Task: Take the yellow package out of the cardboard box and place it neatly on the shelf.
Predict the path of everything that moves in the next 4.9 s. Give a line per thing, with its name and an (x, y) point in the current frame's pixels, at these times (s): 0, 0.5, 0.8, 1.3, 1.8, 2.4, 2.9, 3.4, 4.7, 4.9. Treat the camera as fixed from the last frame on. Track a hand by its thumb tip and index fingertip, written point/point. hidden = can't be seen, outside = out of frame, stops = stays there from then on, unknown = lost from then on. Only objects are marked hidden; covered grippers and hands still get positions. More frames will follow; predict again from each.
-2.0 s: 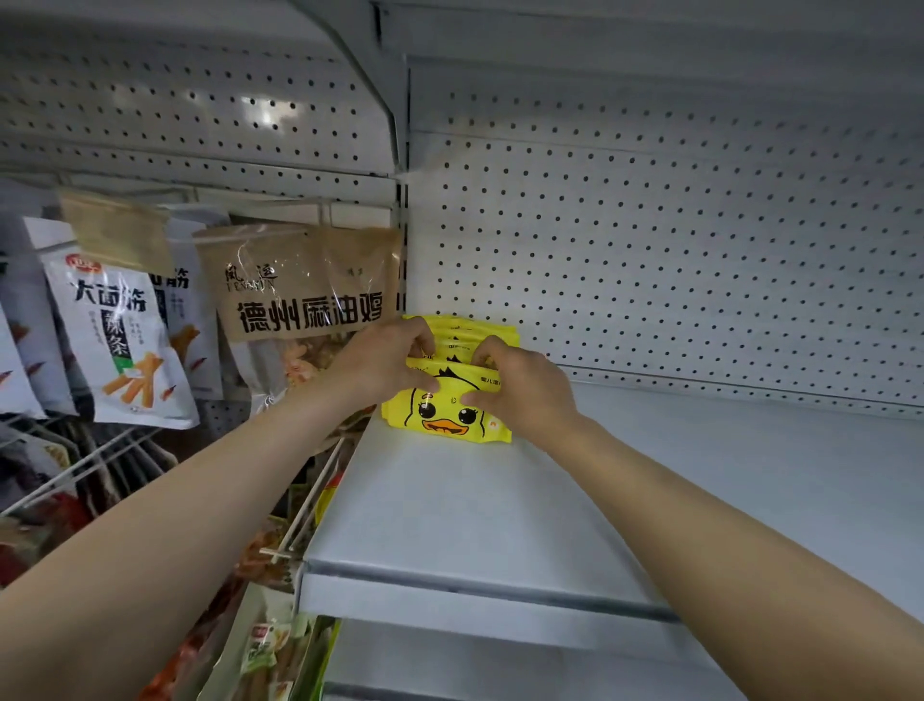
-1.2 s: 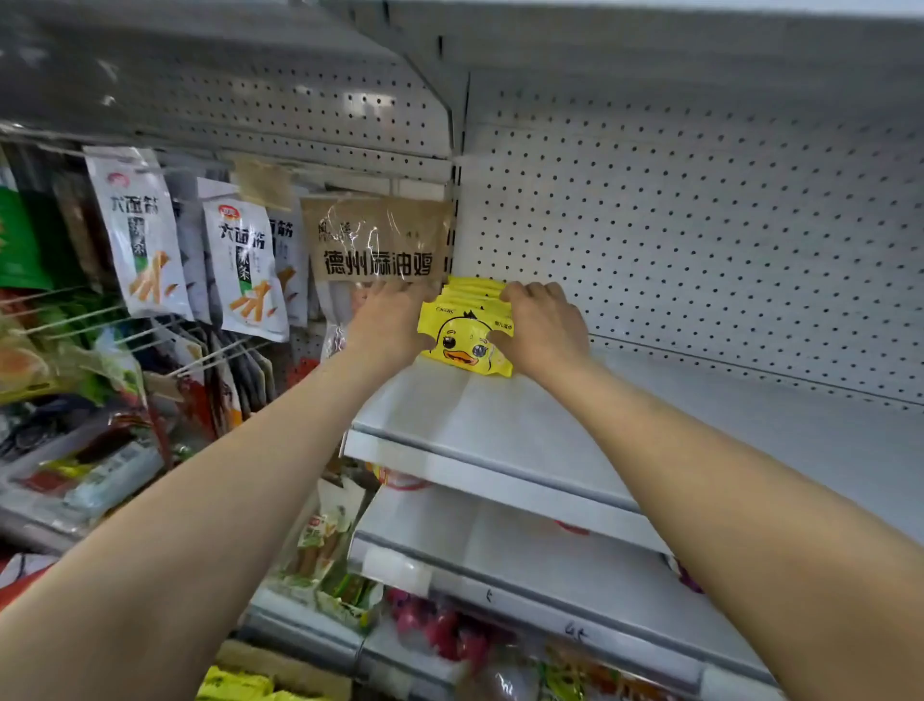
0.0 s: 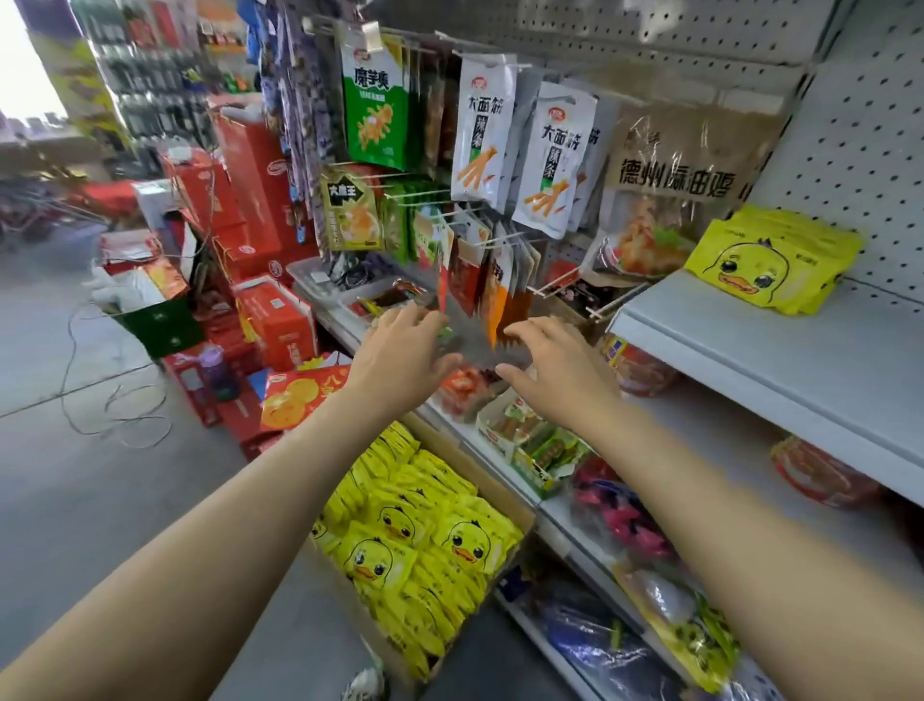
yellow duck wipes pack: hidden hidden hidden (324, 517) (342, 508) (456, 502) (629, 510) (745, 348) (741, 275) (726, 245)
yellow duck wipes pack: hidden hidden hidden (390, 505) (406, 502) (536, 485) (765, 452) outside (841, 267) (783, 272)
left hand: (460, 355)/(445, 324) (373, 416)/(372, 397) (342, 489)/(343, 474) (312, 509)/(328, 492) (346, 484)/(341, 480) (472, 458)/(460, 472) (637, 525)/(642, 511) (748, 344)/(745, 335) (755, 246)/(755, 228) (790, 198)/(787, 193)
right hand: (498, 361)/(509, 326) (408, 428)/(424, 414) (388, 493)/(402, 482) (392, 509)/(404, 504) (416, 482)/(426, 486) (530, 480)/(546, 481) (776, 458)/(794, 448) outside (849, 252)/(862, 247) (789, 260)/(805, 259)

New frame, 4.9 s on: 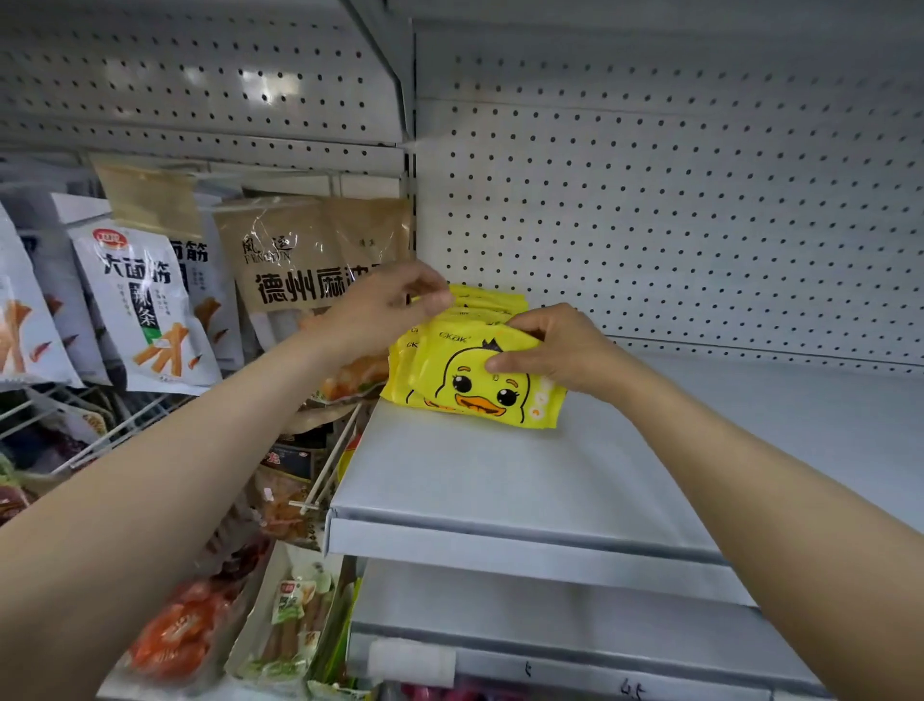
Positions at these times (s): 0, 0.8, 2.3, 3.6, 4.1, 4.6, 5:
yellow duck wipes pack: (485, 376) (458, 398) (464, 413) stops
left hand: (453, 299)/(448, 289) (432, 394)/(425, 334) outside outside outside outside outside
right hand: (484, 366)/(498, 359) (470, 393)/(482, 335) outside outside outside outside outside

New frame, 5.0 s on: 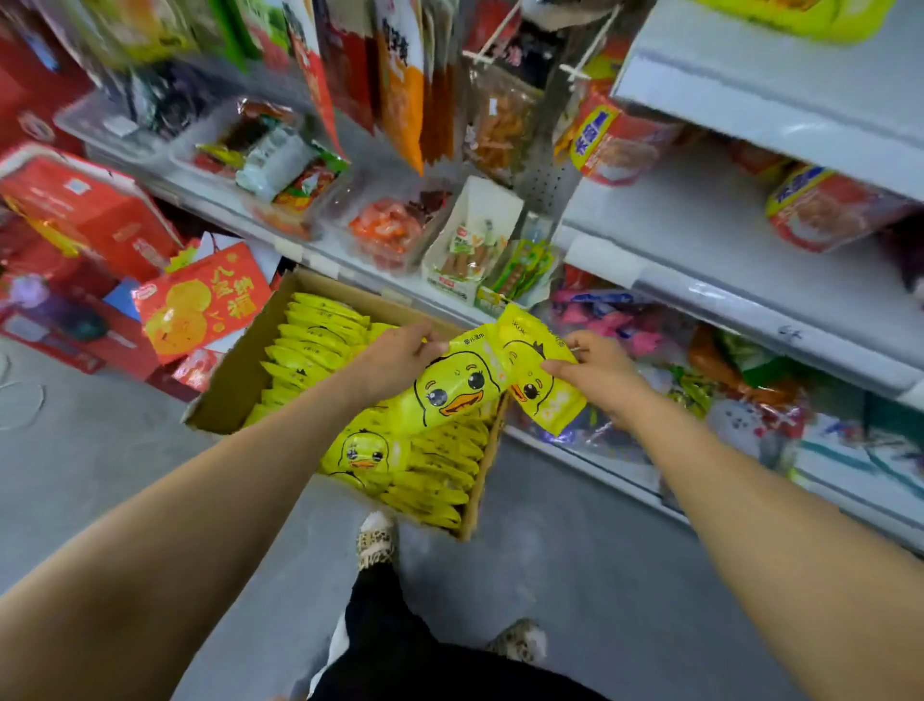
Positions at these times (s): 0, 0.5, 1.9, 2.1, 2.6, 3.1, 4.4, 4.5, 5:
yellow duck wipes pack: (449, 384) (712, 374) outside outside outside hidden hidden hidden hidden
yellow duck wipes pack: (540, 370) (871, 284) outside outside outside outside outside stops
left hand: (446, 344)/(439, 353) (799, 378)/(711, 358) outside outside outside outside (574, 159)/(537, 31) (518, 178)/(481, 66) (300, 223)/(277, 164)
right hand: (537, 370)/(548, 355) (910, 292)/outside outside outside outside outside (694, 137)/(718, 1) (622, 161)/(639, 40) (347, 219)/(349, 167)

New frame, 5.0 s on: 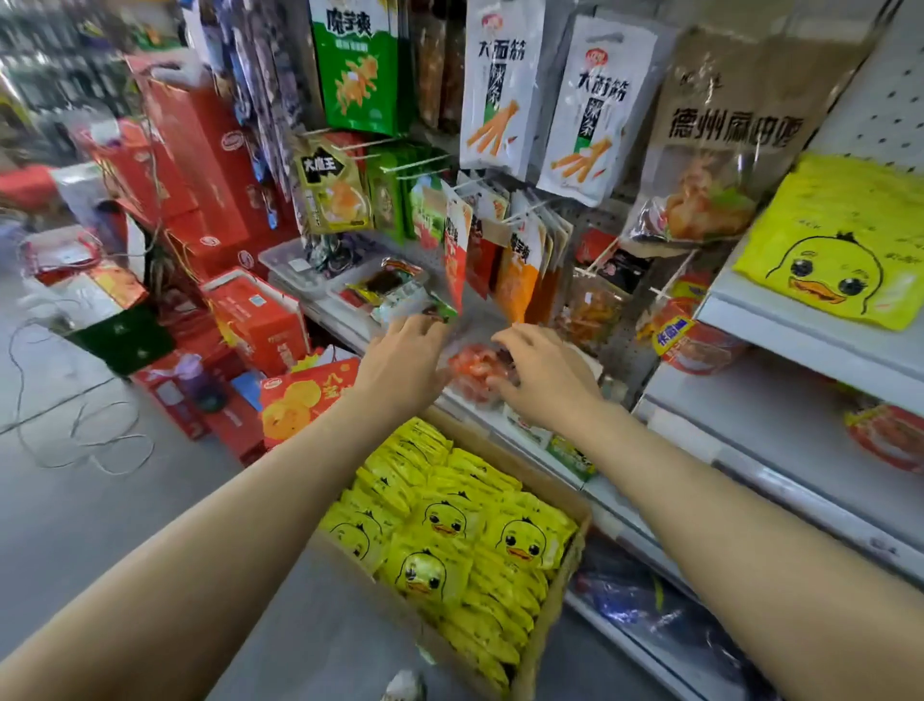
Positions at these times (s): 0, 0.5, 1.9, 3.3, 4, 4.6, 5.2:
yellow duck wipes pack: hidden hidden (395, 488) outside outside outside outside
yellow duck wipes pack: hidden hidden (446, 509) outside outside outside outside
left hand: (454, 370)/(446, 328) (402, 475)/(399, 450) (397, 479)/(383, 480) outside outside outside outside
right hand: (488, 374)/(495, 337) (439, 494)/(453, 476) (449, 491)/(459, 498) outside outside outside outside

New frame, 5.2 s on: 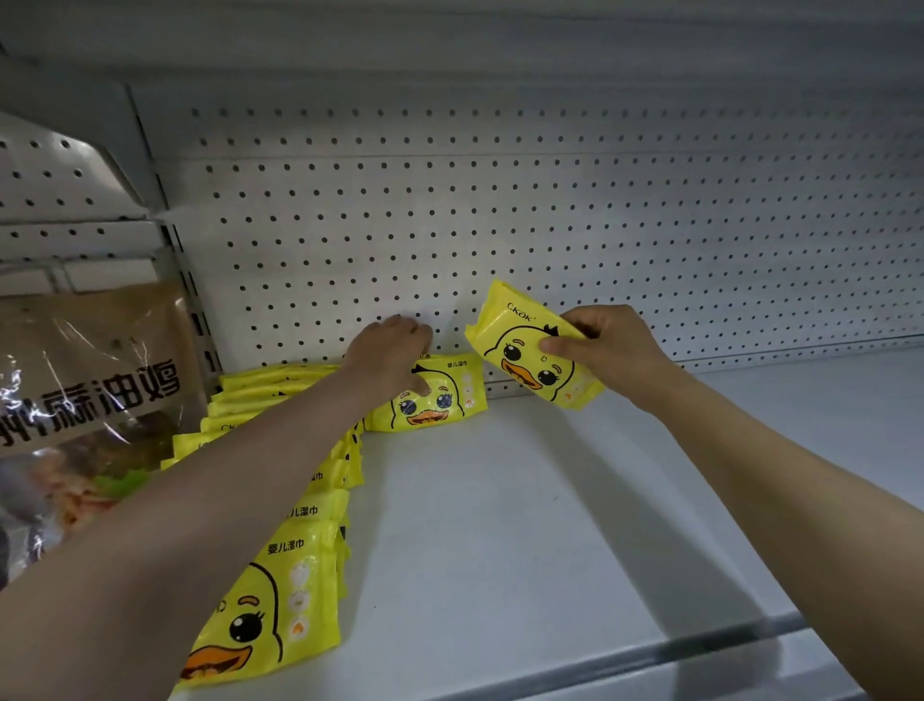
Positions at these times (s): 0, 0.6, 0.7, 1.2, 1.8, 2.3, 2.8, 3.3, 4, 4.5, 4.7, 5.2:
yellow duck wipes pack: (426, 393) (398, 401) (398, 401) hidden hidden hidden hidden hidden hidden hidden hidden hidden
yellow duck wipes pack: (534, 347) (481, 390) (461, 402) (425, 406) (433, 395) stops
left hand: (432, 388)/(421, 348) (458, 357)/(448, 334) (441, 401)/(432, 363) (401, 402)/(382, 370) (457, 477)/(416, 426) outside unknown
right hand: (541, 343)/(546, 336) (476, 386)/(480, 373) (456, 400)/(458, 384) (428, 394)/(431, 362) (508, 447)/(497, 383) outside unknown

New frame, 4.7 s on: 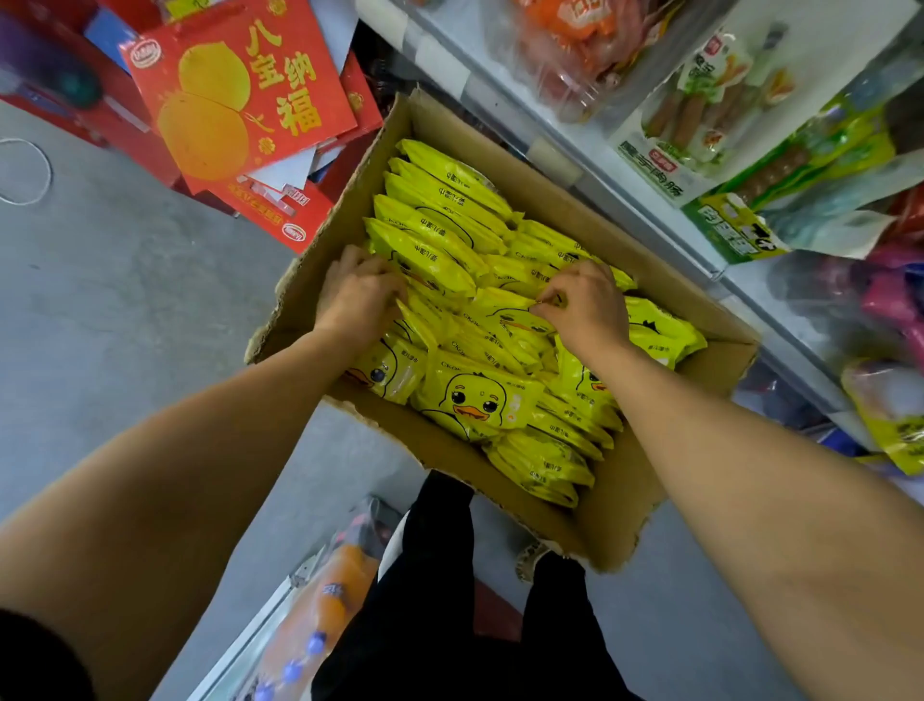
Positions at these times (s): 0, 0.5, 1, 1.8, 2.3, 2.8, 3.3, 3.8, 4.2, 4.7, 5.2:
yellow duck wipes pack: (410, 314) (482, 359) outside hidden hidden hidden hidden hidden hidden hidden hidden
yellow duck wipes pack: (517, 311) (599, 319) outside hidden hidden hidden hidden hidden hidden hidden hidden
left hand: (396, 312)/(402, 297) (477, 312)/(464, 341) outside unknown
right hand: (531, 311)/(539, 304) (637, 302)/(642, 293) outside unknown

